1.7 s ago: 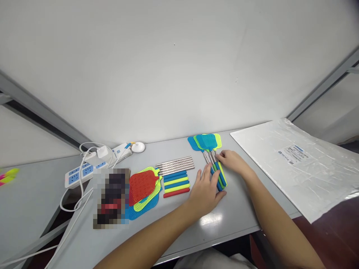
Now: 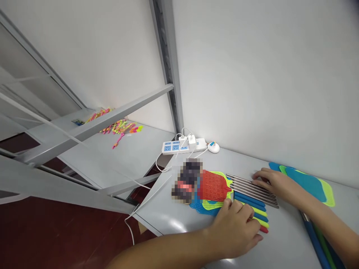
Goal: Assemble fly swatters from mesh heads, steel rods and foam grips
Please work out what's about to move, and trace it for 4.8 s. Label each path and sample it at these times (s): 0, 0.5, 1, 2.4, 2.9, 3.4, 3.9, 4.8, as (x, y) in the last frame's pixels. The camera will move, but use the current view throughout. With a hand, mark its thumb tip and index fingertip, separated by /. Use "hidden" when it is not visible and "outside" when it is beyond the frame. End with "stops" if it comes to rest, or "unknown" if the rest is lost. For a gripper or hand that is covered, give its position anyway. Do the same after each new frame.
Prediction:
red foam grip: (261, 228) (265, 238) (300, 236) outside hidden hidden hidden hidden
telescopic steel rod: (247, 179) (262, 172) hidden hidden hidden outside outside outside
left hand: (264, 240)/(253, 226) (266, 242)/(256, 232) (292, 237)/(296, 218) outside outside outside outside outside
right hand: (254, 180)/(253, 180) (271, 179)/(272, 180) outside outside unknown

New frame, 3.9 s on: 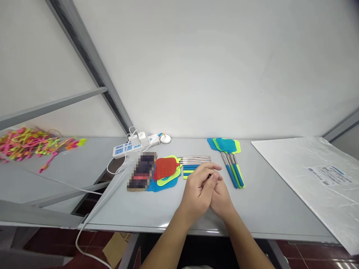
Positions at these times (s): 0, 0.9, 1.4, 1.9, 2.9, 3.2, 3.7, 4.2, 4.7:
telescopic steel rod: (217, 184) (219, 183) (217, 198) (212, 190) (191, 206) (212, 194) (209, 205) (198, 207) (199, 204)
red mesh swatter head: (166, 167) (166, 167) (167, 169) (169, 194) (182, 216) (193, 183) (179, 182) (162, 186) (162, 189)
left hand: (216, 175)/(226, 180) (220, 186)/(226, 175) (167, 183)/(170, 167) (169, 203)/(168, 183) (185, 225)/(183, 197) (182, 202)/(165, 180) (185, 206)/(190, 198) (170, 209)/(174, 201) (180, 210)/(180, 202)
right hand: (201, 178)/(199, 187) (204, 187)/(202, 195) (206, 192)/(205, 201) (206, 191)/(208, 193) (192, 209)/(195, 208) (207, 198)/(206, 197) (207, 210)/(204, 201) (200, 211)/(194, 200) (201, 209)/(195, 198)

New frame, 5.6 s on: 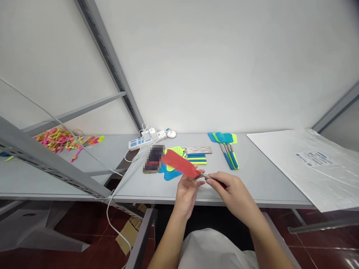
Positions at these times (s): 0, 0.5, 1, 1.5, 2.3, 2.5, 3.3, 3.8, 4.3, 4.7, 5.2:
red foam grip: hidden (262, 211) hidden hidden (254, 188) (258, 187) (277, 185) (304, 177) (354, 181) (357, 177) (340, 176)
telescopic steel rod: (209, 178) (209, 185) (215, 185) (198, 178) (192, 179) (197, 175) (195, 179) (191, 170) (216, 175) (220, 169) (229, 171)
red mesh swatter head: (179, 163) (180, 171) (182, 174) (135, 166) (132, 173) (127, 178) (132, 177) (110, 169) (130, 173) (135, 162) (147, 160)
left hand: (197, 182)/(200, 171) (193, 176)/(202, 175) (205, 184)/(208, 179) (160, 169)/(159, 166) (192, 177)/(198, 176) (185, 174)/(191, 173) (202, 176)/(207, 175) (179, 167)/(185, 169) (192, 170)/(196, 170) (193, 166)/(197, 167) (150, 162)/(164, 159)
right hand: (210, 181)/(207, 186) (212, 187)/(213, 191) (213, 187)/(213, 191) (224, 184)/(226, 189) (218, 181)/(221, 186) (232, 177)/(236, 178) (247, 171)/(242, 181) (275, 167)/(268, 174) (320, 171)/(306, 175) (289, 171)/(279, 172) (300, 175)/(296, 175)

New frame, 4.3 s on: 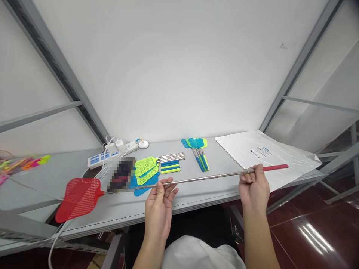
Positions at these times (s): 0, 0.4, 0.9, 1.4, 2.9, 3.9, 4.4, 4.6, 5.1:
red foam grip: (275, 167) (275, 163) (269, 164) (255, 164) (210, 183) (180, 191) (205, 155) (201, 153) (196, 154)
telescopic steel rod: (184, 182) (188, 176) (198, 178) (199, 179) (164, 188) (164, 185) (202, 151) (200, 150) (195, 151)
red mesh swatter head: (80, 199) (86, 187) (102, 186) (104, 199) (97, 195) (129, 171) (195, 137) (196, 141) (191, 142)
left hand: (160, 181)/(166, 180) (162, 176)/(167, 177) (113, 180)/(131, 174) (116, 193)/(131, 184) (113, 190)/(131, 187) (146, 172)/(162, 176) (188, 171)/(193, 170) (185, 171)/(190, 170) (184, 171)/(189, 172)
right hand: (257, 164)/(251, 168) (240, 167)/(235, 169) (251, 168)/(248, 169) (231, 171)/(227, 174) (219, 170)/(210, 171) (179, 195)/(177, 199) (206, 160)/(206, 162) (204, 157)/(206, 159) (199, 159)/(201, 161)

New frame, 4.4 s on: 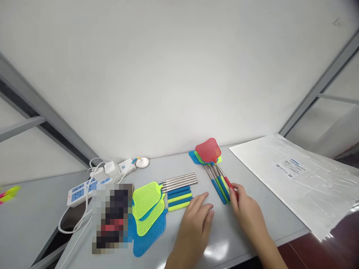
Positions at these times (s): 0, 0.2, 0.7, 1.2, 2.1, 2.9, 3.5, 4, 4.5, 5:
red foam grip: (229, 184) (222, 179) (215, 179) (217, 182) (221, 192) stops
telescopic steel rod: (221, 171) (217, 169) (210, 170) (210, 170) hidden (212, 171) stops
red mesh swatter head: (208, 150) (208, 154) (202, 155) stops
lime green foam grip: hidden hidden hidden hidden (185, 208) (186, 223) (173, 238) (184, 263) (199, 267) (194, 261)
telescopic steel rod: (178, 177) (178, 177) (178, 177) (178, 177) (179, 178) (241, 205) (251, 243) (254, 241) (244, 258) (230, 238)
left hand: (211, 215)/(216, 210) (207, 215)/(214, 214) (204, 213)/(211, 214) (203, 214)/(209, 214) (184, 220)/(186, 211) (178, 242)/(182, 228) (165, 256)/(165, 250) (187, 260)/(187, 250) outside (198, 267)/(202, 262)
right hand: (231, 191)/(229, 189) (226, 183)/(227, 184) (219, 184)/(221, 186) (220, 191)/(221, 190) (184, 176)/(184, 178) (232, 214)/(234, 212) (238, 242)/(241, 237) (241, 238)/(244, 238) (237, 259)/(244, 259) (223, 242)/(229, 242)

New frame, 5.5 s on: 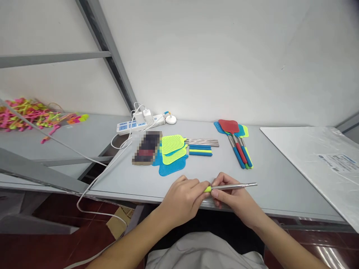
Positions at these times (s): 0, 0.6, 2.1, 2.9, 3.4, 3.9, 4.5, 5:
lime green foam grip: (206, 190) (185, 183) (158, 169) (164, 173) (169, 176) (181, 176) (198, 176) (199, 176)
telescopic steel rod: (231, 187) (207, 181) (169, 148) (181, 157) (184, 164) (197, 165) (214, 167) (216, 167)
lime green mesh swatter head: (173, 143) (173, 143) (169, 145) (218, 170) (223, 181) (224, 181) (252, 176) (281, 159)
left hand: (206, 193)/(208, 191) (173, 175)/(186, 164) (162, 167)/(167, 163) (171, 173)/(175, 171) (177, 178)/(177, 172) unknown
right hand: (213, 191)/(217, 191) (211, 182)/(211, 184) (170, 155)/(163, 137) (220, 184)/(217, 151) (225, 196)/(219, 171) (225, 198)/(220, 166) (256, 172)/(257, 175) (270, 163)/(265, 160)

